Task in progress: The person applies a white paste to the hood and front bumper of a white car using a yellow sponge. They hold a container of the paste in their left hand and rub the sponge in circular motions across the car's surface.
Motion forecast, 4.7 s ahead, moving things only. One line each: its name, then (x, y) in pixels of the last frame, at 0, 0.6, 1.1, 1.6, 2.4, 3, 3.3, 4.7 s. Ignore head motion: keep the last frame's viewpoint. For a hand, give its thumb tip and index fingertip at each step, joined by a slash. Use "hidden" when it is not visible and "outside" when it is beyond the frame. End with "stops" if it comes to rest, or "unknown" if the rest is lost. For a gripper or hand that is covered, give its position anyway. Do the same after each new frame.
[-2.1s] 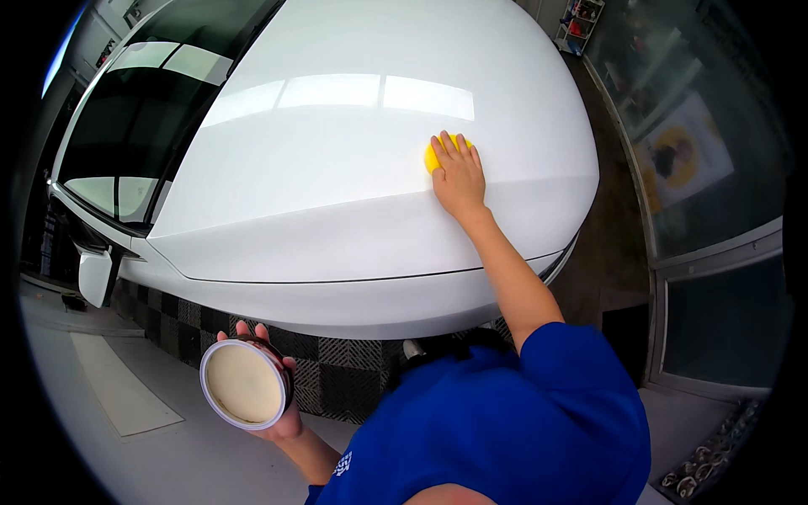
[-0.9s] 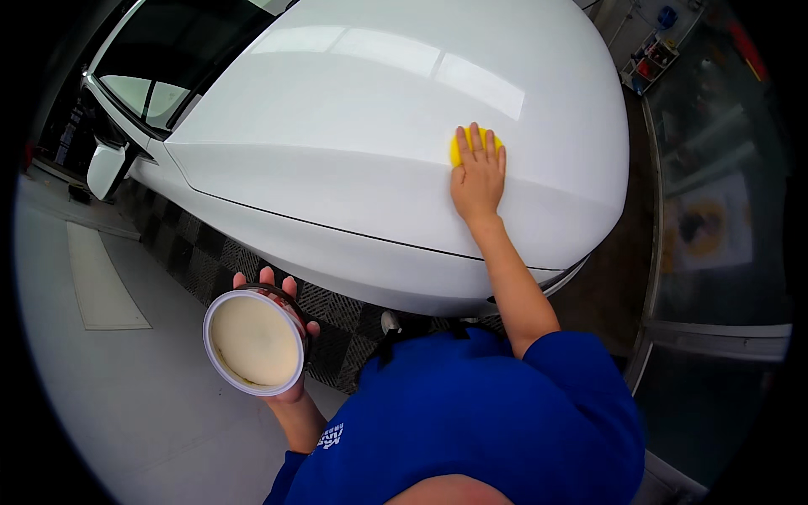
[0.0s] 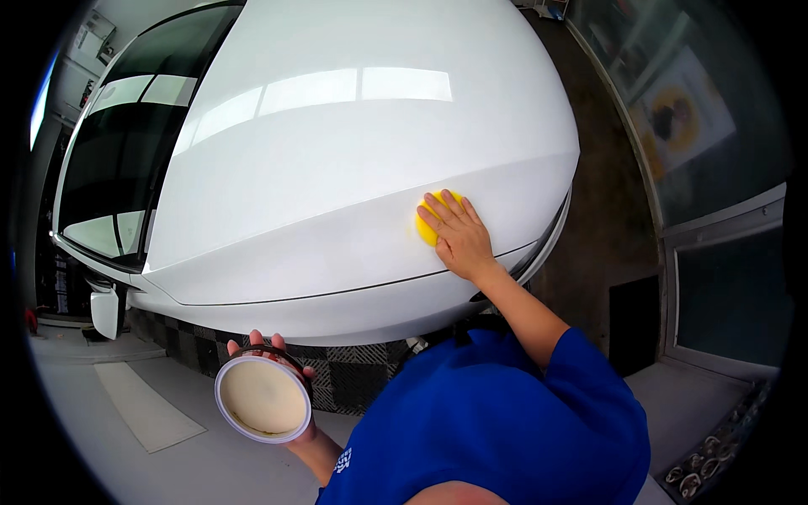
round yellow sponge: (441, 216) (463, 115) (525, 146) (547, 127) (569, 150) (554, 188) (538, 191) (451, 226)
red tub of white paste: (264, 396) (298, 347) (320, 324) (331, 300) (347, 342) (350, 352) (337, 376) (267, 416)
left hand: (225, 396)/(229, 343) (255, 349)/(261, 285) (275, 310)/(290, 247) (289, 288)/(301, 230) (299, 343)/(305, 273) (307, 347)/(313, 281) (289, 367)/(295, 307) (233, 415)/(235, 372)
right hand: (444, 224)/(425, 198) (462, 135)/(446, 115) (523, 150)/(506, 128) (543, 143)/(530, 119) (563, 159)/(565, 151) (545, 181)/(553, 175) (534, 188)/(537, 178) (438, 230)/(441, 231)

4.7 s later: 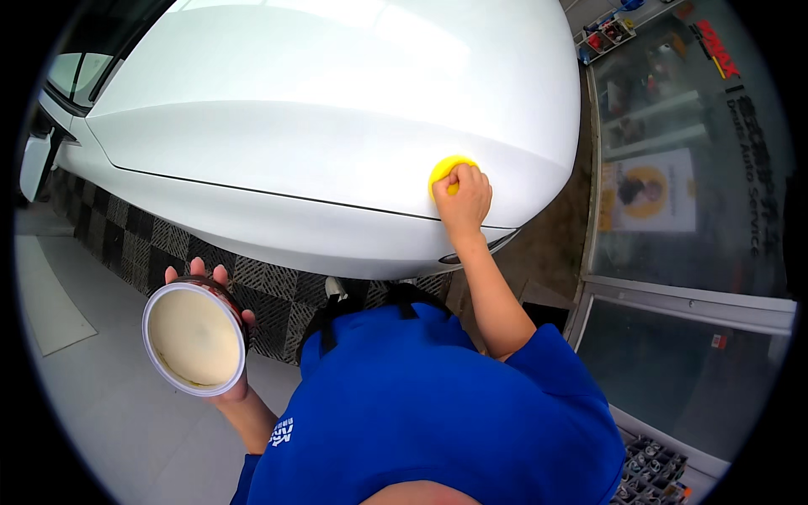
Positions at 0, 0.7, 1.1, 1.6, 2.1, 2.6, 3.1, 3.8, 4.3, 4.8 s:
round yellow sponge: (453, 179) (400, 188) (480, 202) (516, 199) (546, 196) (484, 224) (426, 220) (394, 240) (261, 320) (245, 329)
red tub of white paste: (196, 336) (209, 333) (214, 326) (278, 303) (345, 319) (261, 336) (179, 354) (242, 320) (239, 325) (239, 342)
left hand: (152, 327)/(167, 264) (159, 323)/(182, 253) (164, 310)/(190, 231) (236, 282)/(263, 188) (297, 299)/(335, 212) (212, 311)/(255, 245) (142, 336)/(168, 290) (203, 311)/(229, 292) (211, 319)/(224, 290) (214, 338)/(228, 303)
right hand: (437, 177)/(442, 180) (377, 215)/(396, 173) (454, 208)/(476, 179) (492, 213)/(508, 189) (539, 203)/(544, 186) (449, 233)/(483, 214) (395, 231)/(428, 212) (387, 252)/(395, 255) (273, 335)/(276, 333) (242, 364)/(241, 353)

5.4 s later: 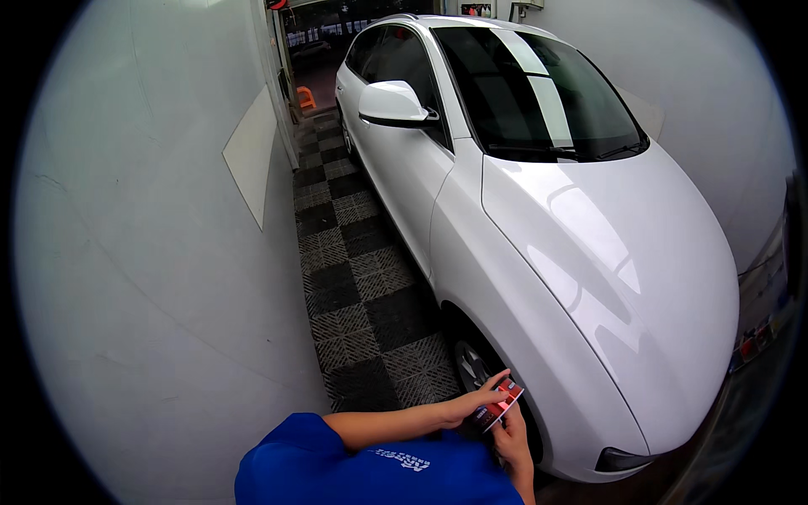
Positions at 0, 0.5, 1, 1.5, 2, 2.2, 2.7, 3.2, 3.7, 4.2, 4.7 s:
round yellow sponge: (504, 397) (505, 402) (512, 419) (517, 406) (592, 429) (629, 447) (612, 437) (590, 391) (587, 394) (577, 346) (551, 353)
red tub of white paste: (497, 403) (495, 401) (504, 411) (506, 400) (468, 387) (472, 382) (467, 386) (455, 376) (426, 361) (437, 347) (415, 301)
left hand: (504, 388)/(509, 375) (504, 382)/(506, 376) (510, 391)/(517, 389) (512, 397)/(516, 374) (462, 358)/(479, 368) (464, 351)/(482, 361) (457, 354)/(478, 364) (437, 344)/(459, 353) (409, 329)/(433, 336) (412, 318)/(441, 322) (395, 270)/(425, 279)
right hand: (488, 417)/(492, 398) (494, 416)/(498, 409) (499, 427)/(503, 409) (501, 424)/(504, 409) (590, 439)/(589, 437) (624, 443)/(623, 447) (599, 429)/(601, 432) (571, 390)/(592, 386) (568, 386)/(596, 376) (552, 349)/(577, 333) (533, 350)/(559, 337)

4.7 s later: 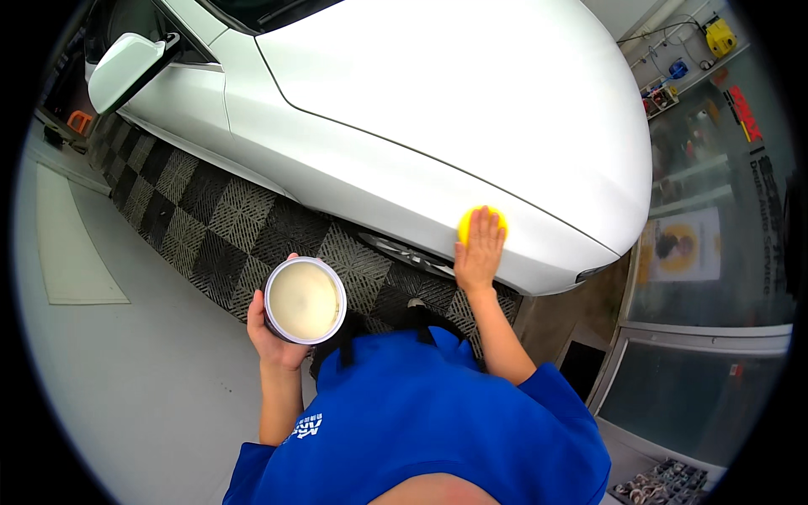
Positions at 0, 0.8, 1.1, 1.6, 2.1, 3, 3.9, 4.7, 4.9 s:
round yellow sponge: (482, 227) (490, 202) (432, 174) (403, 179) (414, 199) (313, 153) (286, 98) (257, 37) (234, 37)
red tub of white paste: (304, 300) (191, 262) (171, 263) (203, 223) (175, 200) (155, 186) (141, 184) (132, 188) (135, 176)
left hand: (254, 290)/(291, 260) (165, 251)/(187, 226) (143, 252)/(166, 231) (166, 199)/(208, 183) (149, 175)/(187, 162) (131, 164)/(166, 152) (119, 170)/(150, 155) (111, 179)/(137, 158) (114, 165)/(143, 145)
right hand: (460, 233)/(482, 205) (460, 192)/(486, 178) (403, 198)/(427, 170) (393, 179)/(402, 177) (403, 194)/(407, 188) (314, 154)/(312, 150) (278, 102)/(273, 103) (252, 41)/(249, 44) (227, 42)/(225, 42)

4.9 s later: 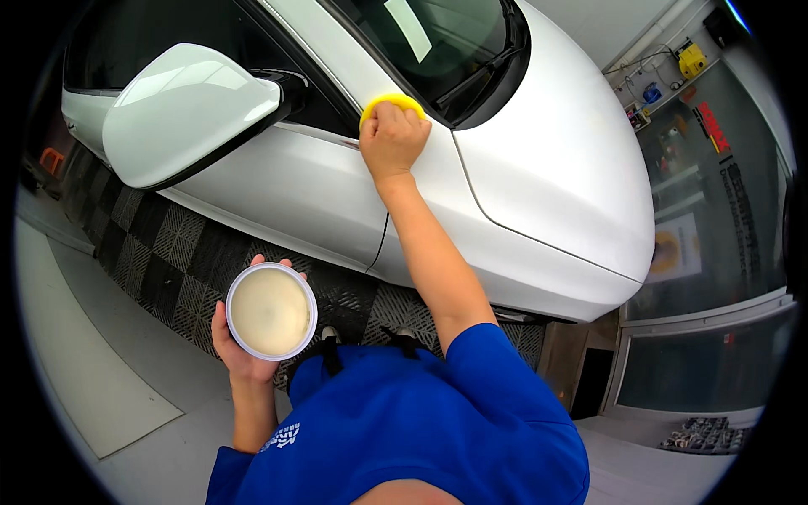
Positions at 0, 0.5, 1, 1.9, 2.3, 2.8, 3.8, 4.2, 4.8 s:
round yellow sponge: (393, 114) (395, 132) (442, 195) (408, 243) (393, 232) (464, 264) (392, 318) (450, 357) (608, 326)
red tub of white paste: (270, 311) (269, 323) (243, 332) (251, 322) (255, 322) (256, 320) (378, 318) (446, 358) (459, 339)
left hand: (219, 298)/(259, 257) (216, 311)/(261, 270) (194, 322)/(231, 280) (203, 305)/(250, 275) (206, 307)/(255, 273) (216, 301)/(262, 276) (369, 298)/(386, 287) (442, 335)/(453, 326) (451, 326)/(466, 307)
right hand: (376, 116)/(377, 118) (384, 134)/(384, 137) (426, 192)/(426, 190) (396, 257)/(402, 239) (386, 242)/(386, 227) (442, 264)/(452, 255) (390, 347)/(399, 338) (446, 378)/(445, 370) (610, 326)/(609, 326)

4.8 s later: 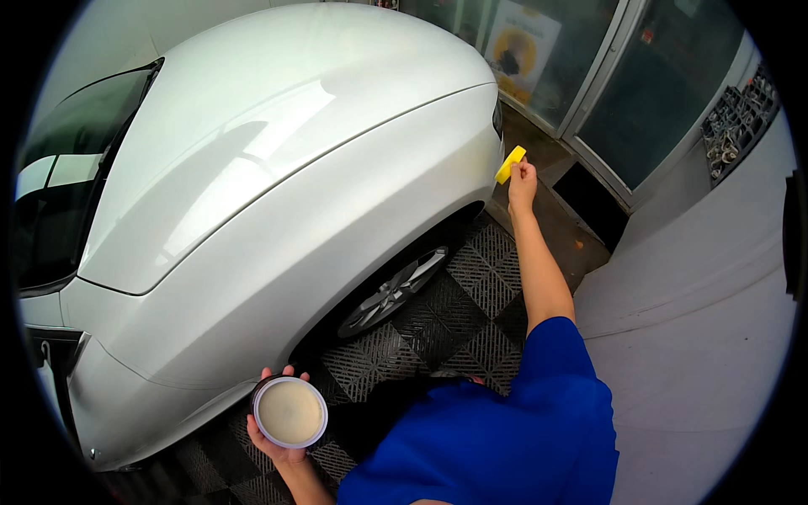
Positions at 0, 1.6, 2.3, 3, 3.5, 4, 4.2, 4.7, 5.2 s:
round yellow sponge: (510, 164) (472, 155) (501, 151) (484, 191) (440, 200) (445, 187) (421, 167) (409, 228) (423, 212)
red tub of white paste: (289, 412) (336, 391) (345, 408) (346, 419) (353, 415) (356, 427) (355, 402) (368, 413) (361, 405)
left hand: (248, 416)/(264, 372) (319, 396)/(317, 369) (327, 414)/(318, 386) (324, 427)/(319, 395) (330, 430)/(325, 392) (334, 437)/(322, 403) (329, 418)/(327, 380) (339, 425)/(338, 384) (330, 417)/(335, 377)
right hand: (512, 161)/(512, 164) (469, 177)/(461, 164) (512, 154)/(499, 139) (483, 197)/(474, 185) (436, 222)/(437, 209) (435, 200)/(436, 178) (406, 189)/(412, 152) (397, 251)/(403, 213) (396, 250)/(405, 226)

